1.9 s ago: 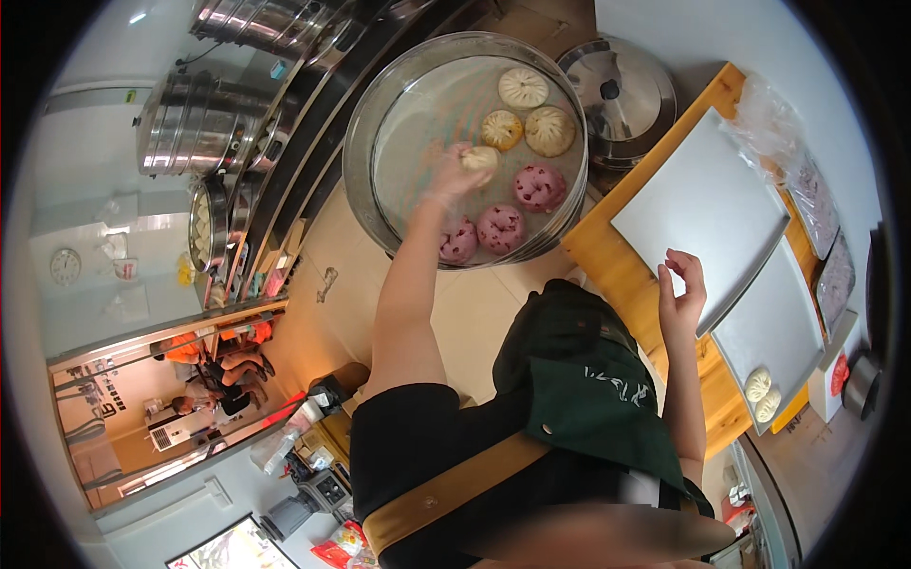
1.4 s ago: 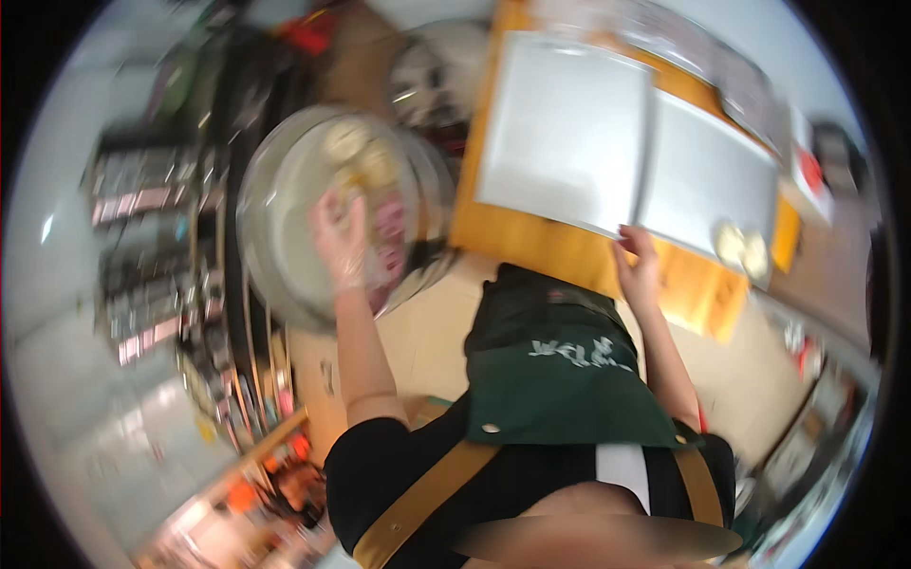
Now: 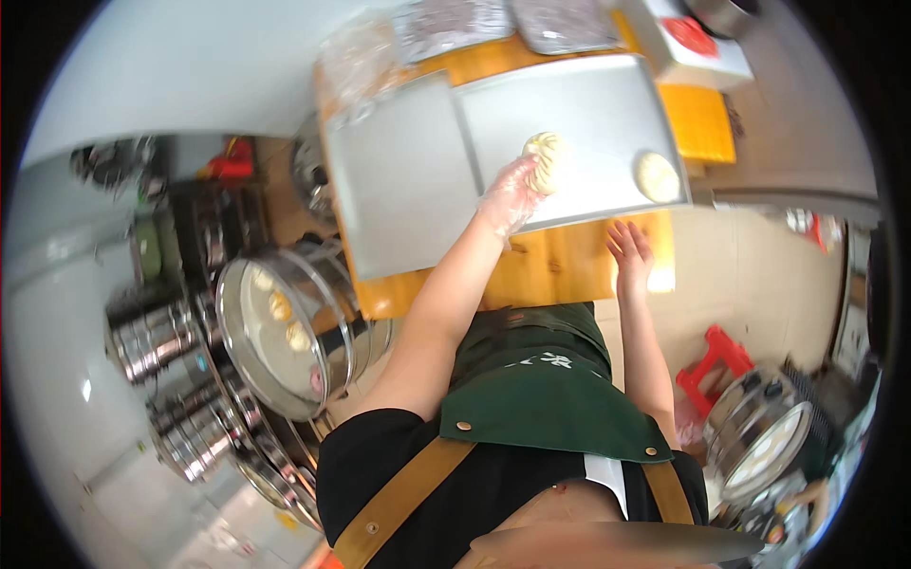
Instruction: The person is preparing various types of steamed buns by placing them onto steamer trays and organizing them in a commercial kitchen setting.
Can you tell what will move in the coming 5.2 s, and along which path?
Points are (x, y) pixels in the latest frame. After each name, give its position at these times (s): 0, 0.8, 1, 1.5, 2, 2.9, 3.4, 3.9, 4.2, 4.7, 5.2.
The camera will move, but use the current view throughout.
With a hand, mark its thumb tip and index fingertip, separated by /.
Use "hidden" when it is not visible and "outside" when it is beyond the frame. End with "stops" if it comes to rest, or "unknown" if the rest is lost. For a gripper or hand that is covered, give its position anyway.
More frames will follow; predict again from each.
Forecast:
small white pleated bun: (542, 161) (271, 372) (270, 361) (254, 305) (257, 296) stops
large white pleated bun: (656, 178) (656, 178) (656, 178) (656, 178) (656, 178) (655, 185) (662, 187) (478, 181) (281, 284) (289, 329) (259, 315)
left hand: (533, 158)/(542, 150) (273, 369)/(278, 362) (271, 357)/(277, 351) (254, 304)/(262, 300) (262, 296)/(266, 302) (647, 167)/(629, 157) (660, 188)/(645, 163) (460, 191)/(459, 160) (279, 294)/(283, 276) (281, 332)/(286, 326) (252, 319)/(257, 312)
right hand: (626, 232)/(627, 224) (454, 260)/(461, 243) (456, 261)/(465, 245) (471, 270)/(484, 255) (494, 279)/(507, 263) (677, 221)/(686, 215) (674, 219)/(683, 214) (633, 243)/(642, 232) (548, 239)/(560, 221) unknown

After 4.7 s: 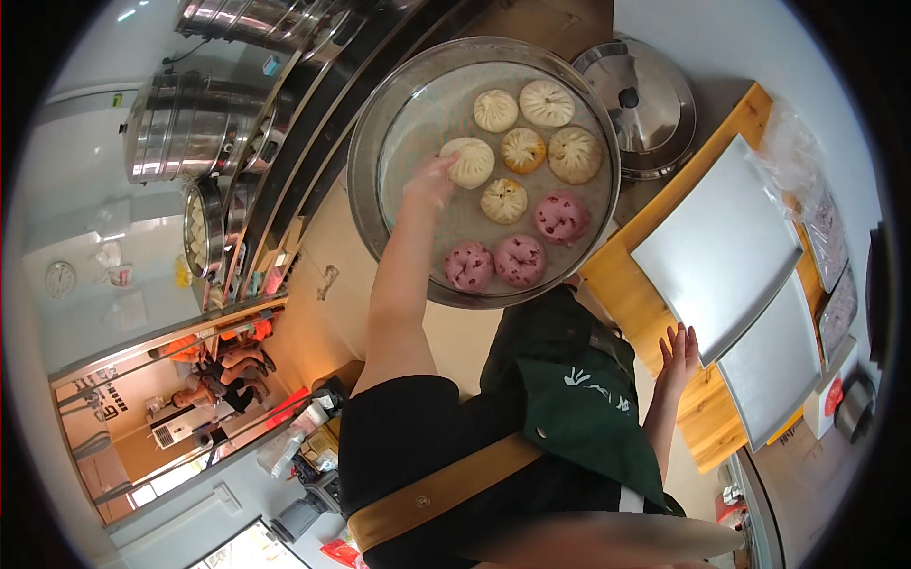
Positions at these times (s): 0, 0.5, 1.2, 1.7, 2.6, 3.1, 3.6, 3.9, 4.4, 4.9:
large white pleated bun: (467, 162) (449, 108) (472, 151) (467, 131) (480, 140) stops
large metal baking tray: (717, 249) (717, 249) (717, 249) (717, 249) (717, 249) (714, 244) (687, 243) (681, 249) hidden hidden
large metal baking tray: (773, 358) (773, 358) (773, 358) (773, 358) (773, 358) (761, 365) (740, 410) (731, 346) (706, 311) (704, 294)
left hand: (454, 152)/(455, 150) (438, 102)/(443, 101) (458, 141)/(466, 143) (458, 118)/(459, 124) (527, 135)/(516, 125) (648, 292)/(642, 297) (623, 284)/(623, 285) (614, 326)/(607, 332) (626, 279)/(619, 264) (635, 253)/(626, 246)

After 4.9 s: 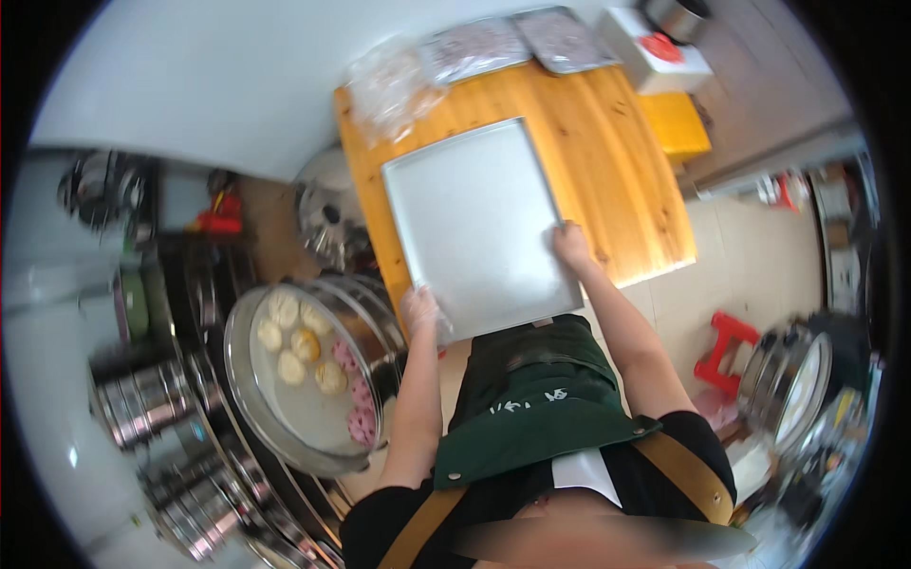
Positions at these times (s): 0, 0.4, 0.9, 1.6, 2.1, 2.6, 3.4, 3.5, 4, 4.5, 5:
large metal baking tray: (481, 228) (505, 233) (605, 271) (654, 436) (600, 519) (604, 518) (596, 515) (596, 515) (598, 523) hidden hidden
left hand: (425, 287)/(422, 290) (441, 285)/(441, 293) (515, 268)/(501, 275) (676, 381)/(664, 364) (640, 492)/(645, 476) (637, 498)/(638, 487) (647, 513)/(656, 503) (657, 511)/(665, 502) (630, 421)/(623, 412) (553, 360)/(545, 364) (521, 367)/(522, 368)
right hand: (555, 228)/(564, 226) (571, 228)/(573, 235) (644, 285)/(637, 289) (611, 462)/(606, 454) (555, 517)/(554, 509) (560, 519)/(557, 512) (560, 521)/(554, 516) (561, 523)/(556, 517) (572, 544)/(554, 547) (659, 467)/(654, 474) (709, 325)/(718, 321)

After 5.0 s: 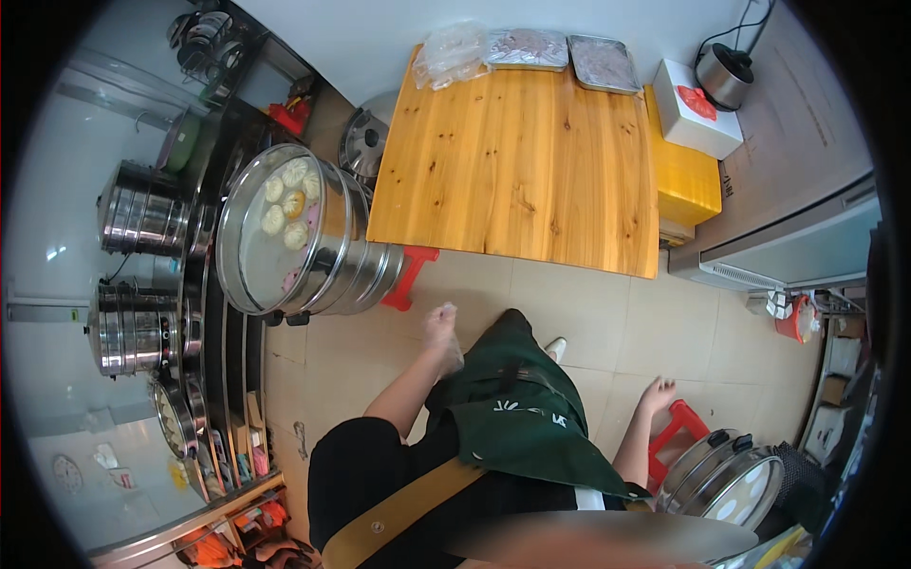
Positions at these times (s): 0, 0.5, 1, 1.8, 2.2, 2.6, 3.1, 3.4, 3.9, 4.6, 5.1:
crumpled clear plastic wrap: (453, 55) (453, 55) (453, 55) (453, 55) (453, 55) (453, 55) (461, 74) (430, 79) (552, 129) (626, 472) outside
left hand: (451, 307)/(454, 312) (434, 214)/(440, 218) (453, 149)/(457, 153) (492, 78)/(489, 80) (492, 79)/(486, 83) (496, 76)/(492, 76) (451, 81)/(443, 86) (417, 95)/(417, 94) (535, 153)/(542, 137) (618, 438)/(625, 435) (687, 464)/(686, 458)
right hand: (659, 377)/(670, 379) (609, 138)/(608, 142) (609, 107)/(605, 111) (570, 83)/(566, 89) (570, 82)/(570, 90) (574, 85)/(576, 92) (555, 136)/(557, 138) (545, 140)/(549, 139) (534, 161)/(579, 149) (616, 483)/(618, 490) outside

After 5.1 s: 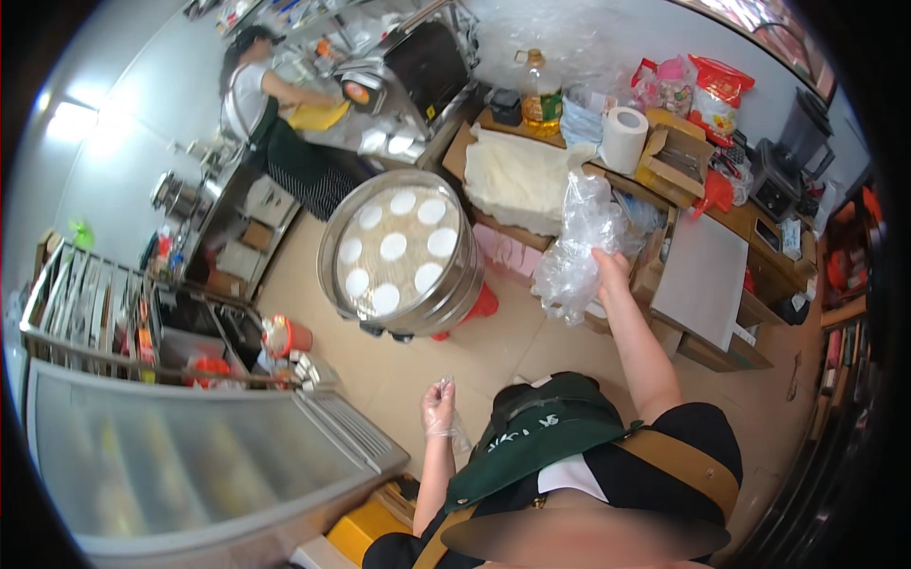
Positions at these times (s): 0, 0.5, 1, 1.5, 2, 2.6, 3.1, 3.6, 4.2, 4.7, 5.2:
crumpled clear plastic wrap: (584, 245) outside (527, 20) hidden hidden hidden hidden hidden hidden hidden hidden
glass refrigerator door: (192, 462) (192, 462) (192, 462) (192, 462) (192, 462) (192, 462) (206, 464) (206, 452) (228, 368) (244, 366) (248, 369)
left hand: (451, 385)/(451, 385) (447, 352)/(445, 357) (431, 388)/(431, 393) (460, 418)/(462, 429) (476, 435)/(484, 442) (476, 502)/(485, 498) (516, 490)/(524, 483) (483, 493)/(489, 486) (420, 488)/(427, 487) (408, 490)/(415, 492) (404, 478)/(409, 483)
right hand: (594, 247)/(595, 239) (578, 25)/(595, 11) (542, 25)/(538, 13) unknown

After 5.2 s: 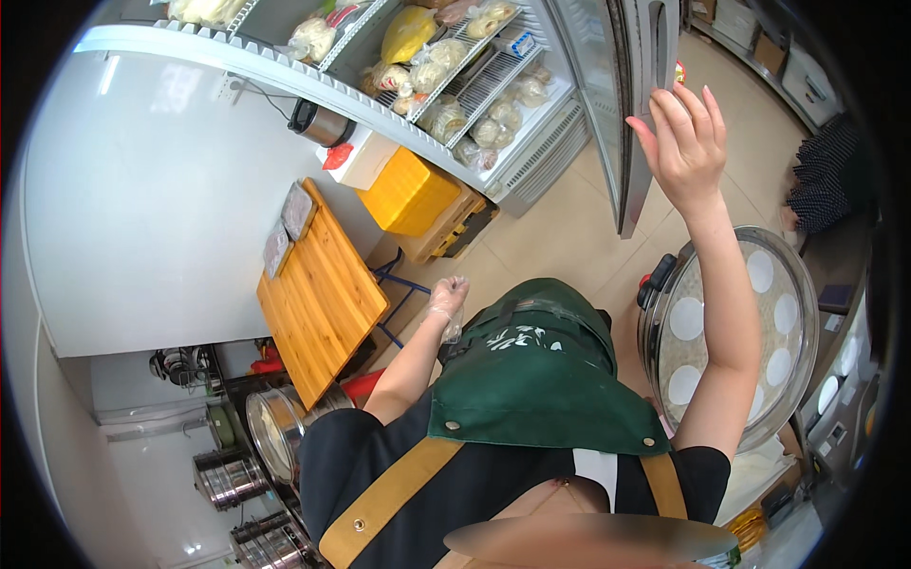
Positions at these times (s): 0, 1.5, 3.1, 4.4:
glass refrigerator door: (605, 92) (668, 100) (681, 79) (611, 80)
clear bag of pale buns: (475, 155) (463, 141) (496, 132) (440, 290)
left hand: (467, 285)/(463, 283) (469, 137)/(457, 138) (476, 121)/(475, 123) (413, 288)/(408, 283)
right hand: (641, 121)/(656, 100) (732, 227)/(751, 200) (735, 251)/(752, 234) (656, 113)/(702, 119)

